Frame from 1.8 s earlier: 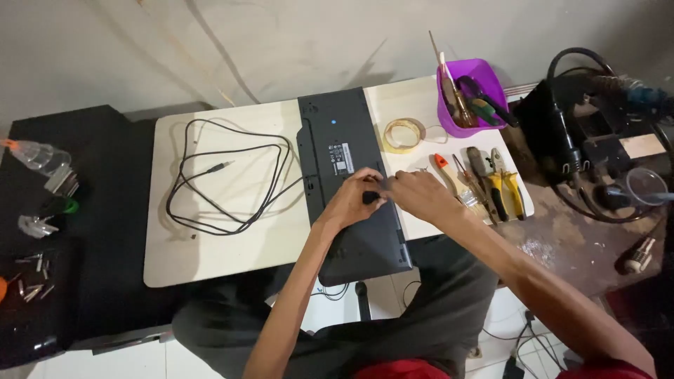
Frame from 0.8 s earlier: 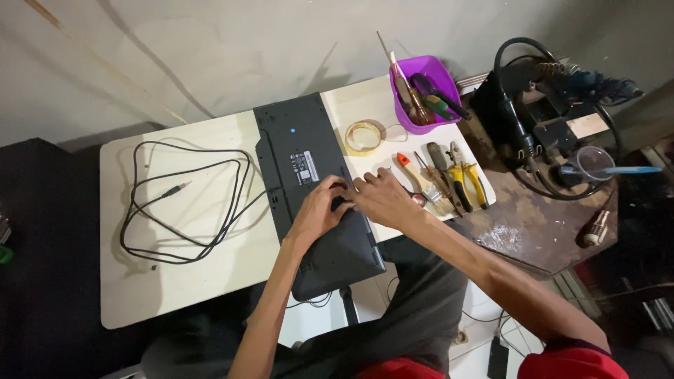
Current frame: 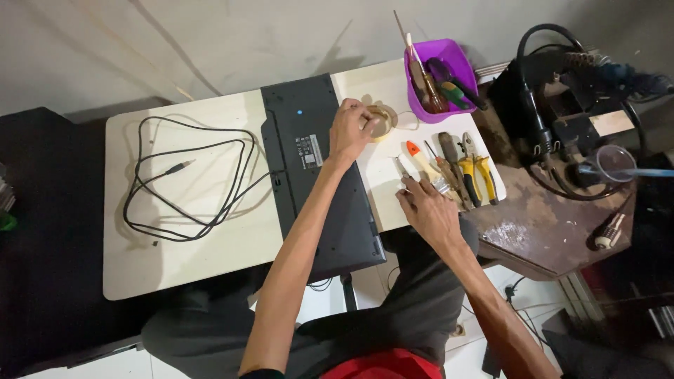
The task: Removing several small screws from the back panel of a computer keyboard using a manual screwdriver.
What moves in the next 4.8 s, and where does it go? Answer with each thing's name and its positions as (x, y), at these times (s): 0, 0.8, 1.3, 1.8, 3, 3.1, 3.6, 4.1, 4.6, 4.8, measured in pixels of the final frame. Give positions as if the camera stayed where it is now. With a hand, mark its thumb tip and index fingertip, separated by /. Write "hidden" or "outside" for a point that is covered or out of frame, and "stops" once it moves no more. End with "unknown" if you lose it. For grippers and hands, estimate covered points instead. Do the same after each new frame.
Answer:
small red-handled screwdriver: hidden (421, 155) (426, 141) (435, 139) (464, 140) (464, 139) (485, 128) (396, 188) (377, 211) (382, 196)
red and black scissors: (405, 175) (405, 175) (405, 175) (405, 175) (424, 181) stops
left hand: (376, 118)/(371, 117) (388, 130)/(386, 125) (401, 181)/(398, 175) (399, 157)/(396, 148) (429, 199)/(424, 178) (427, 199)/(423, 178) (361, 215)/(362, 198) (321, 209)/(322, 197) (354, 214)/(340, 183) (348, 211)/(337, 181)
right hand: (400, 195)/(404, 183) (415, 162)/(415, 149) (420, 145)/(420, 140) (423, 140)/(425, 137) (454, 142)/(455, 136) (454, 142)/(455, 134) (474, 125)/(481, 125) (392, 190)/(385, 180) (375, 219)/(365, 206) (383, 205)/(373, 184)

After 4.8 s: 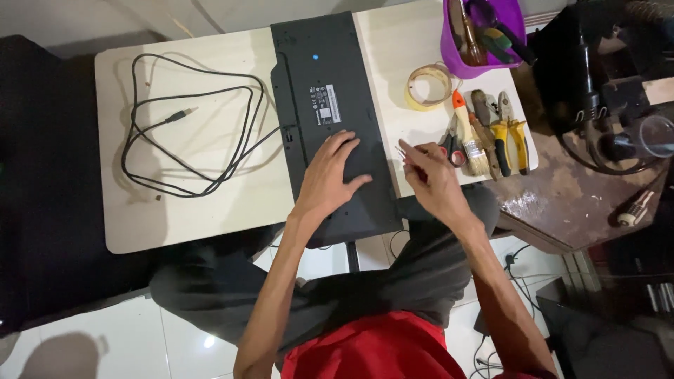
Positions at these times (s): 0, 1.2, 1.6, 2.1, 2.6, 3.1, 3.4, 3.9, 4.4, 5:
small red-handled screwdriver: (408, 160) (417, 184) (420, 185) (414, 193) (401, 205) (399, 204) (400, 200) (392, 199) (392, 195) hidden
left hand: (368, 175)/(358, 141) (374, 231)/(384, 183) (375, 230)/(386, 185) (374, 228)/(385, 190) (393, 213)/(390, 208) stops
right hand: (407, 171)/(398, 146) (413, 188)/(414, 175) (412, 189)/(416, 173) (403, 199)/(407, 182) (394, 212)/(396, 198) (401, 214)/(405, 206) (396, 209)/(409, 205) (402, 220)/(393, 206) (403, 212)/(403, 206) (402, 213)/(398, 202)

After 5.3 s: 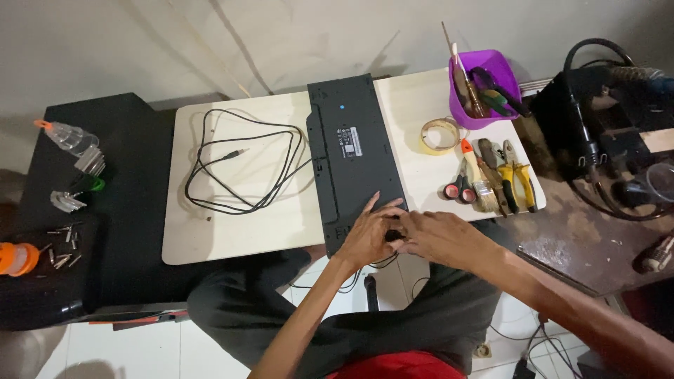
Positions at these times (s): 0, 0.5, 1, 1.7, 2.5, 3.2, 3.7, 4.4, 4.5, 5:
small red-handled screwdriver: hidden hidden hidden (411, 225) hidden hidden hidden (447, 224) (462, 223) (463, 242)
left hand: (404, 243)/(403, 232) (407, 241)/(407, 238) (405, 241)/(410, 226) (405, 242)/(405, 238) (405, 242)/(406, 235) (410, 242)/(407, 232) (409, 242)/(408, 236) (412, 236)/(406, 227) (418, 208)/(411, 201) (431, 132)/(431, 132)
right hand: (406, 246)/(407, 234) (416, 238)/(398, 229) (410, 238)/(402, 232) (424, 236)/(420, 235) (417, 236)/(416, 233) (416, 234)/(406, 231) (426, 233)/(421, 233) (440, 224)/(442, 218) (449, 224)/(449, 217) (465, 242)/(456, 240)

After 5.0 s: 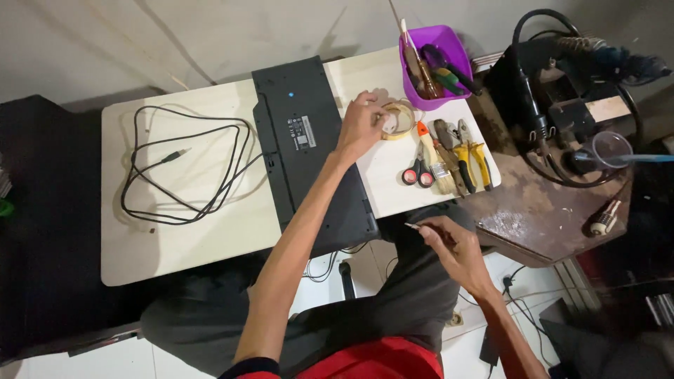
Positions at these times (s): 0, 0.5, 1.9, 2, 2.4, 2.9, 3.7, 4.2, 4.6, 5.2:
small red-handled screwdriver: (423, 230) (391, 222) (328, 220) (327, 220) (331, 215) (323, 218) (311, 224) (316, 219) (318, 221) (328, 220)
left hand: (386, 116)/(387, 115) (314, 164)/(321, 156) (327, 230)/(326, 226) (327, 230)/(324, 227) (327, 238)/(327, 223) (329, 234)/(329, 220) (329, 232)/(321, 229) (329, 229)/(327, 226) (337, 234)/(329, 214) (336, 227)/(330, 224)
right hand: (425, 229)/(417, 228) (401, 223)/(389, 231) (322, 225)/(327, 218) (321, 226)/(327, 219) (325, 222)/(326, 216) (323, 229)/(327, 215) (316, 230)/(309, 223) (320, 234)/(311, 216) (324, 223)/(309, 210) (328, 220)/(317, 203)

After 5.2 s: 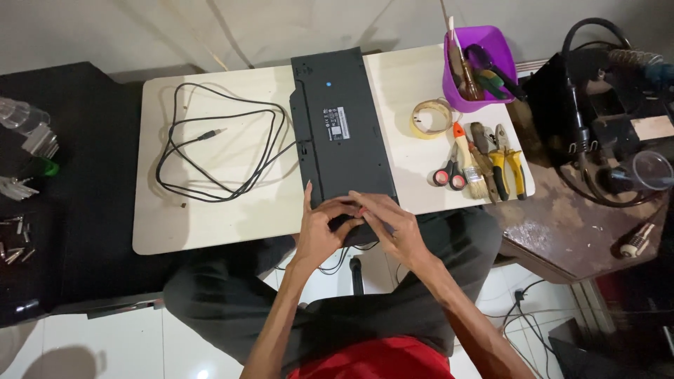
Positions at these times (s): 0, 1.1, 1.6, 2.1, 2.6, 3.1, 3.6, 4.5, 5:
small red-handled screwdriver: (361, 211) (353, 212) (340, 215) (348, 208) (352, 209) (355, 211) (352, 208) (364, 204) (362, 205)
left hand: (364, 219)/(359, 215) (357, 222)/(353, 217) (354, 222)/(347, 217) (354, 218)/(352, 215) (353, 220)/(353, 217) (352, 220)/(350, 215) (355, 227)/(353, 217) stops
right hand: (360, 211)/(351, 192) (354, 220)/(349, 206) (346, 220)/(338, 209) (352, 213)/(343, 199) (355, 212)/(344, 199) (349, 218)/(346, 195) (354, 213)/(348, 192) (359, 210)/(354, 190) (356, 210)/(352, 189)

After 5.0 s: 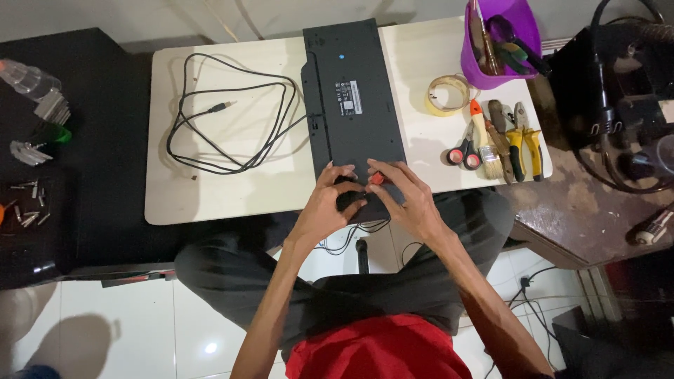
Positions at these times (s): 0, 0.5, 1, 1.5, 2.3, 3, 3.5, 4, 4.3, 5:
small red-handled screwdriver: (376, 180) (373, 183) (377, 184) (407, 173) (416, 173) (382, 179) (377, 182) (363, 185) (369, 190) (374, 187)
right hand: (370, 185)/(366, 163) (368, 190)/(364, 170) (371, 188)/(367, 169) (406, 174)/(415, 153) (418, 172)/(425, 155) (377, 187)/(380, 164) (372, 187)/(373, 166) (368, 191)/(364, 173) (362, 197)/(360, 177) (367, 190)/(364, 177)

